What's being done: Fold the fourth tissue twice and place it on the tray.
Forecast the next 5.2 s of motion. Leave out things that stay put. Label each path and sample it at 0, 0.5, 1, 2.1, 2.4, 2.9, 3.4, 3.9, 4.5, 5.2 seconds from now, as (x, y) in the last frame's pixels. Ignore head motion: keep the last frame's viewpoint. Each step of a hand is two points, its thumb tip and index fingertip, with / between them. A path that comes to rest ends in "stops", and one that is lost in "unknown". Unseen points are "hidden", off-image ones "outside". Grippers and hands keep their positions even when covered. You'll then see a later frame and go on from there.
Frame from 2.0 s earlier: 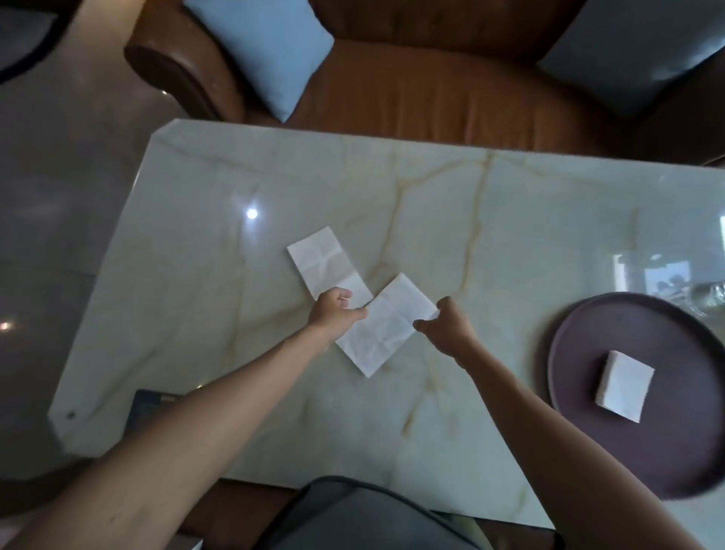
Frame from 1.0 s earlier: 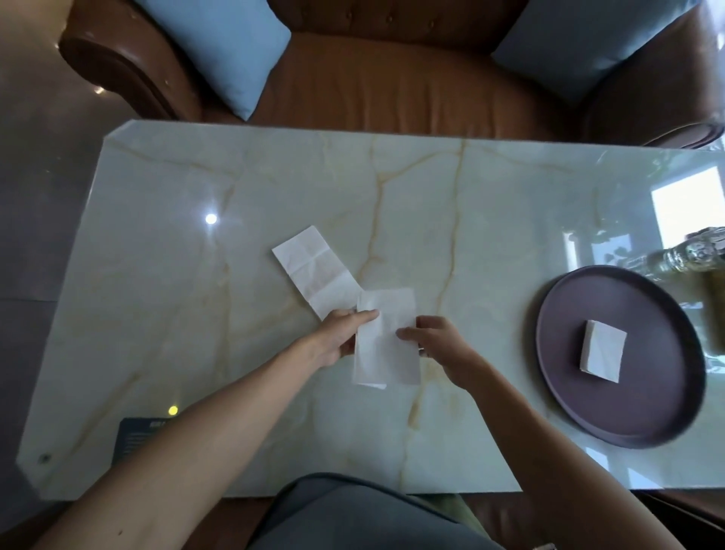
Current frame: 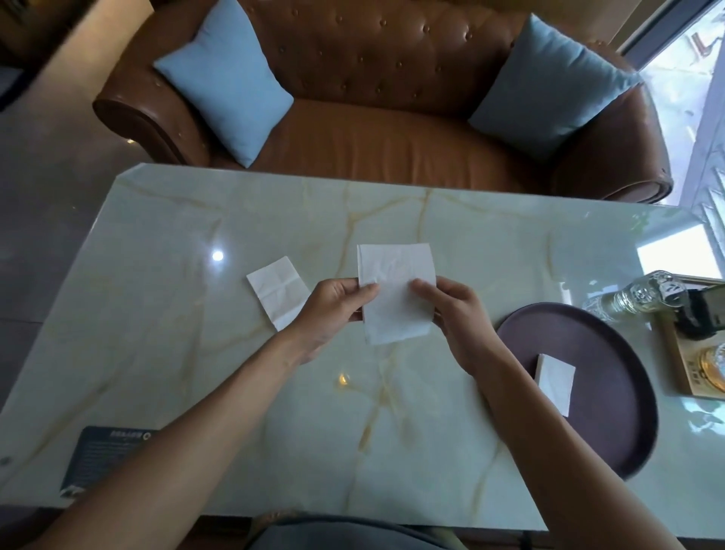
white paper tissue: (397, 293) (407, 293) (405, 311) (398, 310) (398, 306) (406, 299) (411, 293) (407, 286) (404, 292) (401, 295)
left hand: (374, 287)/(385, 293) (385, 284)/(394, 281) (367, 280)/(390, 278) (385, 294)/(391, 294) (382, 292)/(389, 287) (373, 284)/(369, 264) (383, 289)/(389, 278) (386, 289)/(392, 269) (381, 277)/(386, 273) (381, 263)/(371, 290)
right hand: (416, 283)/(404, 290) (428, 289)/(416, 287) (430, 290)/(428, 285) (415, 289)/(410, 288) (412, 302)/(403, 290) (429, 290)/(434, 276) (436, 281)/(452, 235) (427, 301)/(425, 274) (428, 281)/(428, 280) (412, 281)/(411, 296)

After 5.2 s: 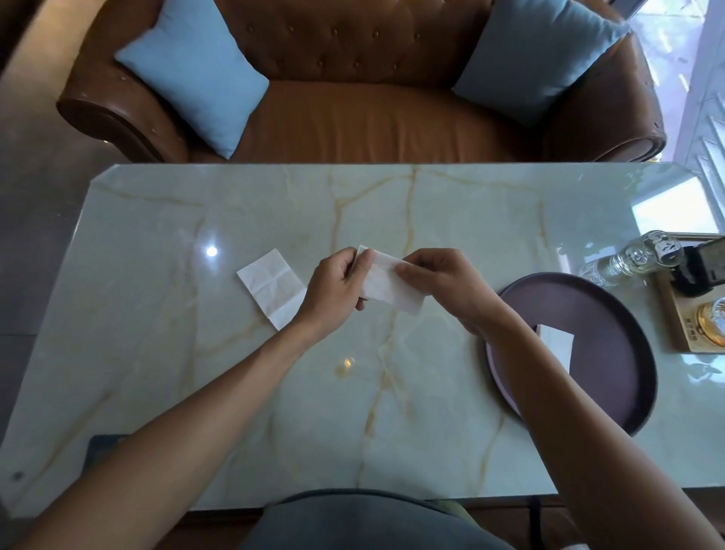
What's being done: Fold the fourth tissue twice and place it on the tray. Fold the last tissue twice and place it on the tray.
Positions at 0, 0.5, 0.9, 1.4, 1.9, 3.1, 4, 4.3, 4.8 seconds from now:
white paper tissue: (391, 281) (392, 281) (406, 285) (456, 302) (537, 340) (555, 354) stops
left hand: (368, 250)/(361, 278) (366, 241)/(347, 273) (384, 249)/(372, 283) (434, 263)/(421, 298) (549, 298)/(517, 319) (549, 330)/(555, 327) (430, 304)/(421, 288) (330, 289)/(316, 274) (271, 306)/(251, 313)
right hand: (401, 266)/(401, 281) (419, 268)/(414, 278) (427, 254)/(409, 276) (491, 276)/(489, 312) (552, 334)/(541, 339) (575, 373)/(570, 376) (458, 292)/(470, 282) (367, 285)/(383, 259) (296, 302)/(316, 277)

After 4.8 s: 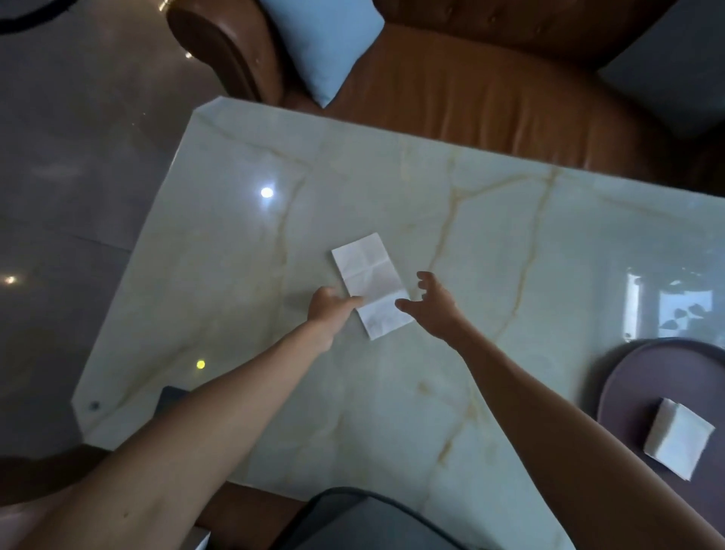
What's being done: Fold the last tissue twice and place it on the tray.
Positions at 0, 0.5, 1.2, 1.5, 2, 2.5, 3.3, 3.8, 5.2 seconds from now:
white paper tissue: (372, 285) (382, 305) (461, 337) (504, 333) (543, 344) (550, 374) (540, 353) (547, 355) (523, 358)
left hand: (368, 301)/(347, 305) (375, 305)/(363, 310) (453, 324)/(457, 327) (491, 337)/(495, 345) (540, 345)/(552, 348) (521, 343)/(566, 361) (539, 341)/(537, 338) (546, 320)/(542, 342) (537, 328)/(521, 334)
right hand: (397, 304)/(419, 277) (395, 311)/(404, 313) (488, 323)/(479, 322) (533, 340)/(520, 345) (575, 358)/(556, 349) (592, 350)/(595, 349) (571, 338)/(558, 339) (585, 324)/(589, 359) (554, 350)/(551, 344)

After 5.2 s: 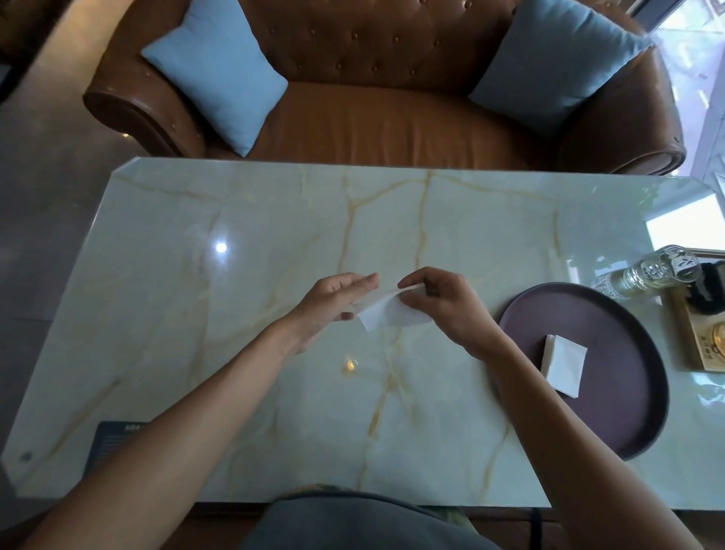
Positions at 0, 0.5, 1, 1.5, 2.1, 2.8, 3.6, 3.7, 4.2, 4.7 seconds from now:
white paper tissue: (390, 310) (394, 311) (393, 308) (390, 315) (397, 301) (480, 320) (587, 364) (587, 365) (574, 364) (569, 364)
left hand: (378, 276)/(380, 288) (382, 290)/(390, 293) (372, 288)/(389, 289) (378, 290)/(389, 293) (377, 280)/(385, 286) (449, 301)/(449, 303) (572, 342)/(577, 336) (574, 341)/(581, 338) (575, 336)/(579, 336) (566, 337)/(570, 337)
right hand: (405, 295)/(401, 290) (403, 288)/(403, 293) (408, 284)/(403, 290) (394, 287)/(390, 297) (435, 279)/(431, 289) (501, 317)/(488, 316) (595, 388)/(588, 387) (593, 389)/(591, 388) (585, 391)/(575, 396) (583, 388)/(573, 397)

